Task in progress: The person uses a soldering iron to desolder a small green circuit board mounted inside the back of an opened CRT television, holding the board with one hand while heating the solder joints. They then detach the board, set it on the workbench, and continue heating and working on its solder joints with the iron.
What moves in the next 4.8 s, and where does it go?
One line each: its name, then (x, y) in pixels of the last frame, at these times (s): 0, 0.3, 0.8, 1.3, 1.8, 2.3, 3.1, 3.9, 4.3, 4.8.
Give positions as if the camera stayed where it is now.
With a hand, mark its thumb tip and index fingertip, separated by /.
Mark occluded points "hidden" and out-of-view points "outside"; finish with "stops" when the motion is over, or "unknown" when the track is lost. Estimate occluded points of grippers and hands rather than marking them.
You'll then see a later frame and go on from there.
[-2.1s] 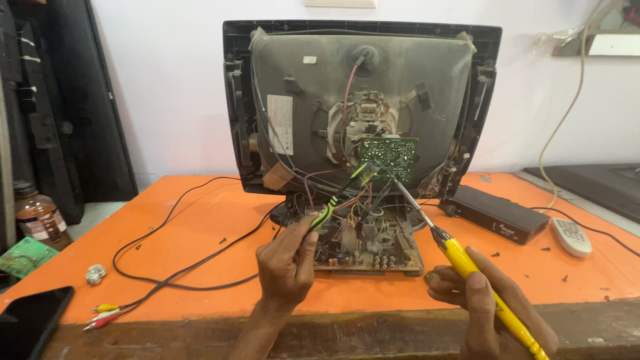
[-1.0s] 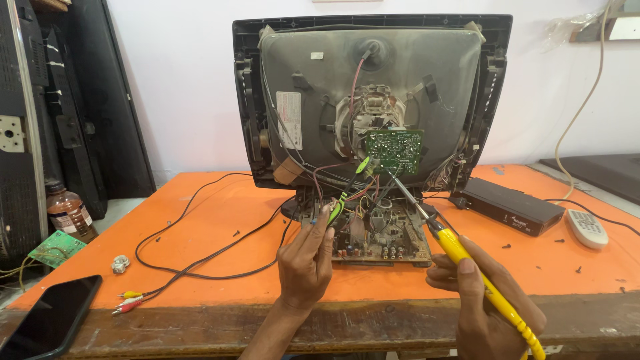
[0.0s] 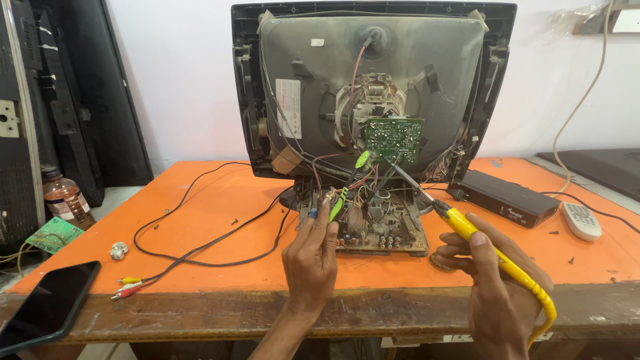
yellow soldering iron: (467, 231) (462, 230) (463, 228) (465, 228) (502, 235) (500, 245) hidden (461, 243) (455, 240) (454, 236)
green and black toothbrush: (342, 194) (340, 189) (346, 194) (340, 169) (343, 188) (333, 195) (328, 177) (336, 177) stops
left hand: (334, 223)/(328, 199) (332, 219)/(328, 192) (338, 217)/(337, 192) (331, 180)/(329, 167) (324, 191)/(328, 181) (321, 202)/(325, 191) (317, 186)/(319, 175) (328, 189)/(328, 176) stops
right hand: (482, 233)/(466, 217) (473, 235)/(467, 215) (474, 234)/(468, 214) (475, 235)/(470, 214) (530, 249)/(509, 228) (530, 259)/(512, 235) unknown

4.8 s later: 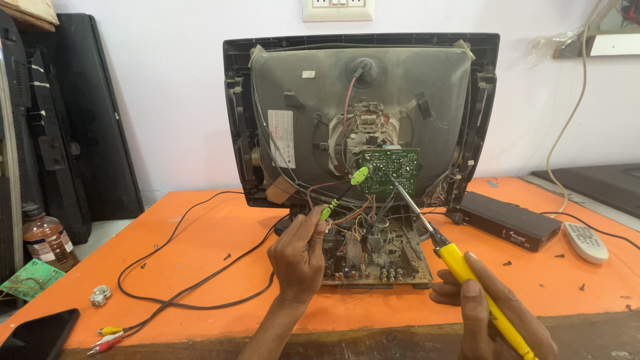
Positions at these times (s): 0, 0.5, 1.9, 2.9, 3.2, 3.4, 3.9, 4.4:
yellow soldering iron: (459, 267) (463, 261) (453, 256) (487, 269) (513, 266) (502, 266) (471, 257) (463, 259)
green and black toothbrush: (331, 206) (332, 206) (332, 207) (336, 205) (347, 200) (355, 214) (339, 203) (339, 204)
left hand: (322, 218)/(322, 206) (324, 219)/(323, 205) (325, 220)/(325, 206) (327, 225)/(332, 201) (337, 225)/(344, 202) (341, 228)/(348, 207) (332, 221)/(332, 200) (333, 220)/(333, 199)
right hand: (477, 283)/(471, 258) (482, 272)/(472, 250) (476, 262)/(448, 259) (519, 271)/(490, 261) (550, 275)/(514, 262) (540, 274)/(507, 259) (497, 265)/(481, 247) (478, 268)/(470, 246)

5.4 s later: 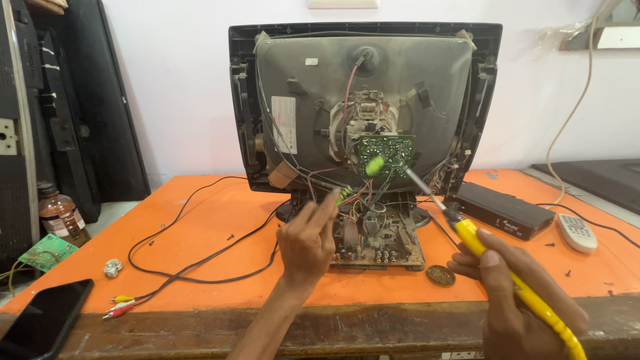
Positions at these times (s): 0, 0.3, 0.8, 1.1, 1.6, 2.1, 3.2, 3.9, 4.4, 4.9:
yellow soldering iron: (478, 247) (505, 243) (453, 234) (449, 231) (458, 227) (453, 226) (501, 226) (455, 230) (449, 226) (453, 224)
green and black toothbrush: (344, 193) (348, 185) (333, 187) (336, 186) (337, 187) (334, 189) (345, 186) (334, 185) stops
left hand: (334, 209)/(338, 188) (335, 204)/(343, 183) (326, 204)/(326, 186) (328, 204)/(327, 184) (329, 203)/(329, 188) (326, 201)/(321, 197) (332, 209)/(335, 193) (326, 202)/(326, 188) stops
right hand: (495, 251)/(484, 229) (528, 257)/(512, 232) (465, 243)/(461, 221) (459, 241)/(454, 219) (465, 237)/(461, 214) (458, 231)/(457, 208) (525, 243)/(512, 212) (467, 239)/(459, 216) (458, 233)/(451, 212) (462, 230)/(455, 209)

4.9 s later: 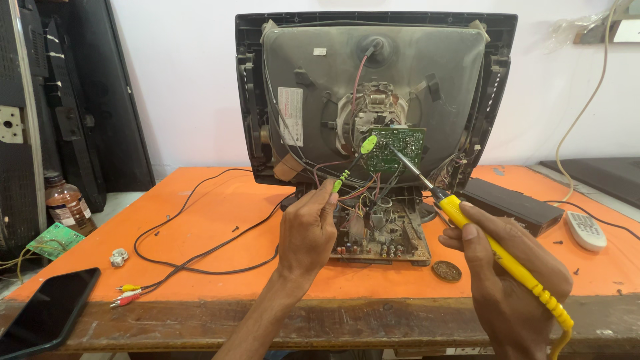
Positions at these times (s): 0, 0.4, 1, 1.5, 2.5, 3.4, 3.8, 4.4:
yellow soldering iron: (463, 220) (463, 217) (468, 211) (509, 217) (470, 218) (478, 211) (510, 213) (475, 216)
green and black toothbrush: (342, 177) (340, 179) (351, 172) (348, 179) (344, 181) (356, 180) (361, 193) (343, 183)
left hand: (334, 193)/(335, 177) (332, 194)/(333, 178) (341, 191)/(341, 175) (339, 190)/(339, 187) (335, 196)/(335, 182) (345, 193)/(345, 187) (346, 202)/(349, 201) (334, 197)/(336, 182)
right hand: (472, 226)/(466, 204) (472, 224)/(468, 203) (477, 218)/(473, 196) (528, 224)/(514, 199) (479, 224)/(473, 204) (489, 216)/(484, 194) (529, 220)/(517, 196) (487, 222)/(479, 202)

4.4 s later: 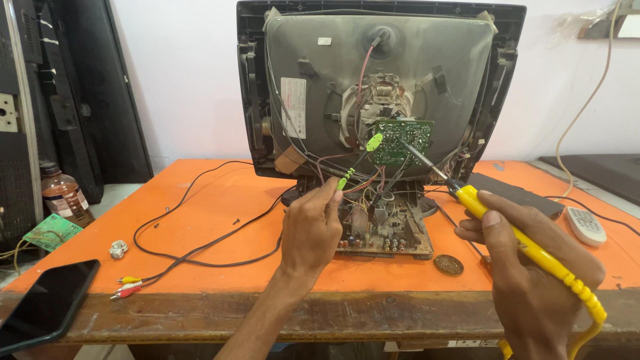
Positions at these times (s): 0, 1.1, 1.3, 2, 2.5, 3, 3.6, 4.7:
yellow soldering iron: (482, 210) (480, 207) (484, 207) (484, 202) (484, 200) (481, 203) (526, 210) (482, 208)
green and black toothbrush: (347, 176) (348, 174) (348, 174) (357, 167) (352, 166) (363, 159) (358, 172) (353, 170)
left hand: (337, 190)/(339, 176) (338, 189)/(338, 174) (338, 190)/(338, 174) (348, 181)/(347, 167) (342, 180)/(341, 167) (352, 178)/(352, 164) (349, 186)/(352, 182) (343, 185)/(343, 175)
right hand: (494, 216)/(486, 196) (491, 213)/(484, 193) (491, 211)/(485, 190) (487, 201)/(484, 182) (485, 201)/(481, 182) (482, 202)/(477, 184) (538, 214)/(531, 192) (489, 210)/(482, 189)

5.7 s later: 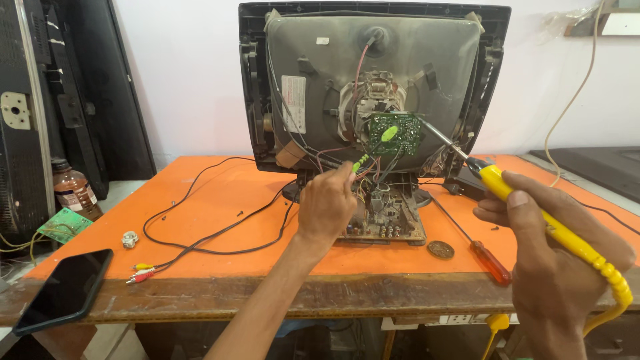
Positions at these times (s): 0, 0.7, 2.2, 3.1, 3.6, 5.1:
yellow soldering iron: (506, 192) (466, 195) (461, 194) (470, 188) (517, 187) (457, 192)
green and black toothbrush: (361, 161) (345, 154) (345, 160) (353, 156) (361, 163) (345, 159)
left hand: (350, 176)/(349, 175) (336, 170)/(336, 162) (337, 173)/(338, 162) (344, 171)/(344, 157) (346, 174)/(347, 175) (337, 173)/(339, 167)
right hand: (522, 197)/(515, 178) (475, 197)/(468, 178) (465, 196)/(461, 177) (475, 192)/(469, 172) (530, 188)/(518, 167) (462, 192)/(456, 174)

